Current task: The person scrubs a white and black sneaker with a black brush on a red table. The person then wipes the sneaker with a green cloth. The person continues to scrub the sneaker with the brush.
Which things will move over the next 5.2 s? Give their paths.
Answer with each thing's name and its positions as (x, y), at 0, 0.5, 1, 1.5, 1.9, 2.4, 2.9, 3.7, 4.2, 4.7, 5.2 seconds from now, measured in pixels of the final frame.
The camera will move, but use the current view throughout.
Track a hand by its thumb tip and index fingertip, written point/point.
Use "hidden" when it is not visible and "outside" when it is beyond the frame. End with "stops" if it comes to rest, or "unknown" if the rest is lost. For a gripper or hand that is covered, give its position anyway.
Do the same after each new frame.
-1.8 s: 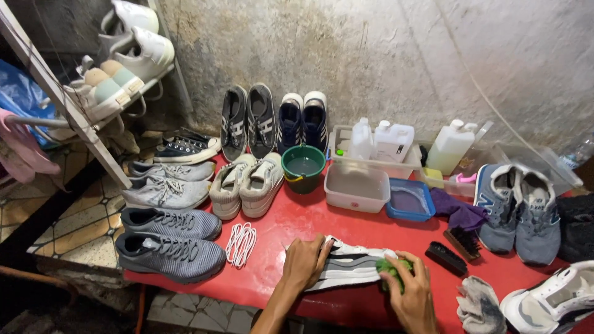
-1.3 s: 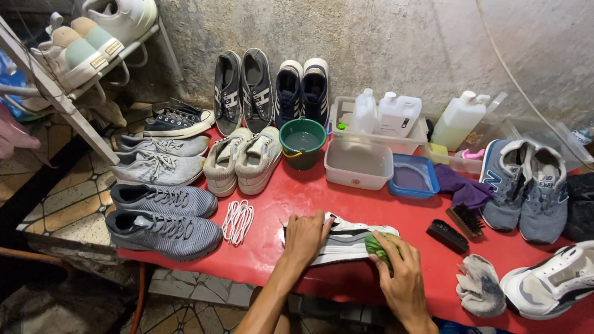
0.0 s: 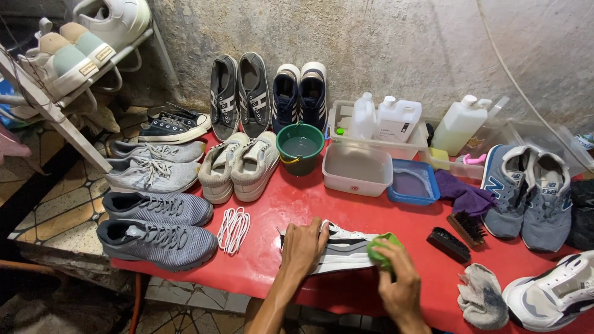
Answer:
white, grey and black sneaker: (338, 250) (341, 247) (342, 250) (339, 246) (338, 256) (358, 256) (343, 258) (344, 256) (345, 255) (347, 249) (348, 249)
green cloth: (382, 250) (364, 279) (425, 252) (371, 265) (333, 209) (272, 220) stops
black brush: (448, 245) (448, 245) (448, 245) (448, 245) (448, 245) (448, 245) (448, 245) (443, 254) (438, 177) (414, 172) (430, 155)
left hand: (327, 226)/(322, 227) (325, 226)/(320, 231) (326, 227)/(319, 230) (326, 221)/(321, 225) (328, 234)/(320, 239) (323, 243)/(326, 249) (327, 235)/(322, 233) (328, 235)/(321, 235) (328, 239)/(321, 231) (326, 234)/(321, 232) (325, 236)/(319, 235)
right hand: (383, 265)/(375, 249) (385, 277)/(389, 261) (425, 246)/(433, 236) (370, 288)/(351, 260) (331, 208)/(327, 185) (307, 222)/(302, 210) (463, 250)/(476, 242) (445, 269)/(448, 252) (434, 181)/(438, 170) (410, 178)/(419, 168) (425, 160)/(442, 158)

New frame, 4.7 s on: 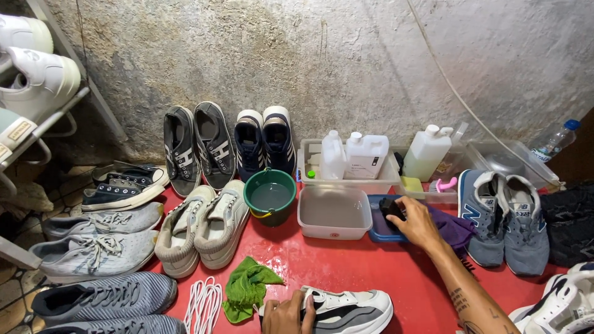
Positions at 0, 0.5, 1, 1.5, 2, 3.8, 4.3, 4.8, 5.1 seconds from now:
white, grey and black sneaker: (336, 313) (337, 311) (337, 319) (332, 325) outside outside outside outside outside
black brush: (393, 211) (407, 197) (416, 222) (435, 295) outside outside outside outside outside
left hand: (311, 298)/(305, 295) (310, 300)/(303, 298) (313, 304)/(305, 297) (325, 314)/(304, 307) (335, 323)/(315, 328) outside outside outside outside
right hand: (389, 217)/(396, 205) (402, 201)/(418, 198) (415, 221)/(424, 215) (428, 296)/(439, 268) outside/(424, 318) outside/(389, 316) outside/(378, 319) outside/(361, 322) (362, 332)/(365, 312)

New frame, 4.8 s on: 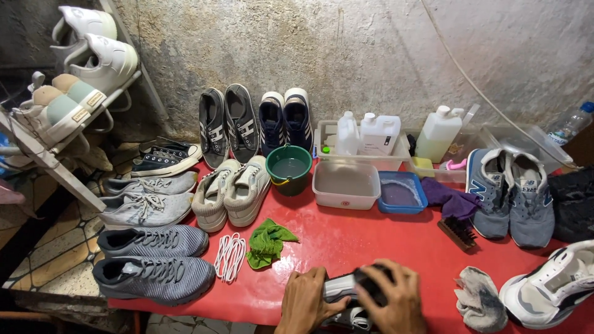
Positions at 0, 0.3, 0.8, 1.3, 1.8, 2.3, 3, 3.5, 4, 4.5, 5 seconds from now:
white, grey and black sneaker: (340, 295) (344, 293) (338, 293) (336, 292) (338, 289) (343, 284) (355, 281) (352, 282) (338, 289) (331, 290) (334, 292)
black brush: (371, 283) (375, 275) (366, 276) (360, 278) (365, 285) (378, 286) (399, 270) (389, 271) (374, 274) (352, 281) (359, 282)
left hand: (349, 299)/(323, 282) (349, 298)/(323, 283) (349, 297)/(323, 282) (348, 299)/(323, 283) (349, 297)/(323, 281) (346, 296)/(320, 278) (316, 281)/(317, 277) (346, 297)/(321, 279) (347, 296)/(323, 280) (345, 302)/(323, 282) (346, 295)/(323, 282)
right hand: (357, 289)/(363, 268) (364, 276)/(367, 261) (353, 277)/(354, 263) (347, 279)/(349, 265) (351, 288)/(354, 272) (361, 287)/(364, 274) (391, 266)/(396, 258) (375, 270)/(378, 259) (357, 283)/(359, 265) (339, 287)/(339, 272) (346, 284)/(348, 271)

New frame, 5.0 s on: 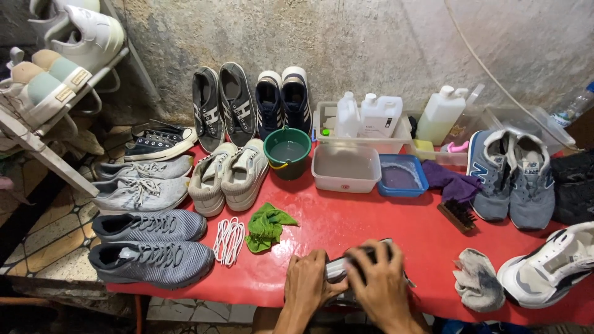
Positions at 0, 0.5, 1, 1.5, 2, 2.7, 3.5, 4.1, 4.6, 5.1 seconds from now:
white, grey and black sneaker: (336, 274) (349, 272) (350, 270) (359, 272) (361, 272) (360, 288) (360, 288) (363, 277) (341, 268) (341, 270)
black brush: (360, 263) (387, 256) (386, 254) (411, 250) (403, 254) (397, 256) (395, 256) (385, 255) (360, 264) (365, 255)
left hand: (347, 277)/(324, 264) (349, 277)/(323, 264) (349, 276)/(322, 263) (348, 277)/(323, 265) (353, 275)/(325, 265) (399, 257)/(394, 252) (308, 235)/(309, 237) (359, 285)/(324, 263) (347, 276)/(327, 262) (350, 282)/(325, 263)
right hand: (347, 266)/(348, 253) (370, 253)/(374, 243) (372, 253)/(375, 242) (430, 246)/(413, 238) (431, 253)/(410, 242) (414, 254)/(396, 248) (417, 253)/(396, 246) (377, 260)/(377, 245) (343, 267)/(343, 254) (348, 259)/(349, 249)

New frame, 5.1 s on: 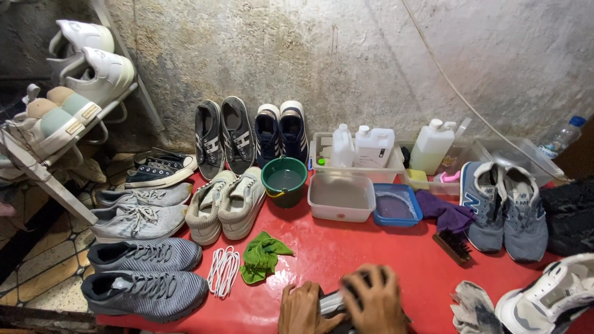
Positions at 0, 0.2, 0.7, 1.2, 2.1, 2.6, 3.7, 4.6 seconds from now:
white, grey and black sneaker: (332, 305) (341, 305) (337, 305) (343, 300) (347, 297) (347, 299) (344, 304) (352, 310)
black brush: (360, 288) (374, 282) (367, 293) (376, 295) (395, 278) (386, 275) (382, 285) (387, 283)
right hand: (342, 292)/(343, 281) (359, 283)/(364, 272) (354, 294)/(355, 282) (364, 301)/(365, 286) (389, 275)/(389, 266) (377, 276)/(378, 265) (370, 283)/(370, 270) (379, 280)/(380, 270)

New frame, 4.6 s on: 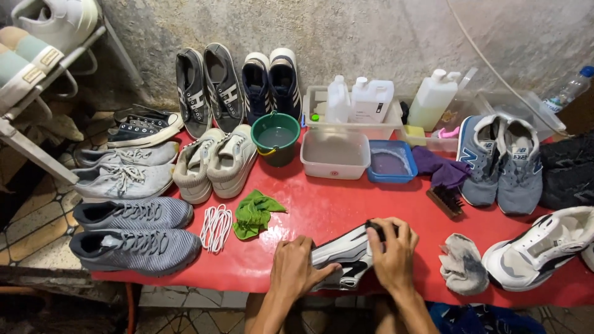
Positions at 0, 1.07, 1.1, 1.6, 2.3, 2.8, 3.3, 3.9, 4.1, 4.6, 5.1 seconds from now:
white, grey and black sneaker: (342, 257) (333, 258) (330, 258) (328, 257) (324, 258) (331, 258) (339, 255) (341, 254) (344, 254) (340, 254) (331, 257)
black brush: (379, 234) (362, 241) (360, 240) (357, 240) (346, 249) (360, 248) (378, 244) (379, 246) (390, 237) (378, 240) (356, 246)
right hand: (371, 231)/(372, 222) (343, 244)/(343, 236) (343, 241)/(344, 233) (338, 244)/(342, 232) (331, 250)/(333, 240) (342, 254)/(346, 241) (366, 239)/(368, 230) (367, 243)/(370, 232) (384, 232)/(385, 224) (363, 241)/(365, 230) (342, 250)/(344, 237)

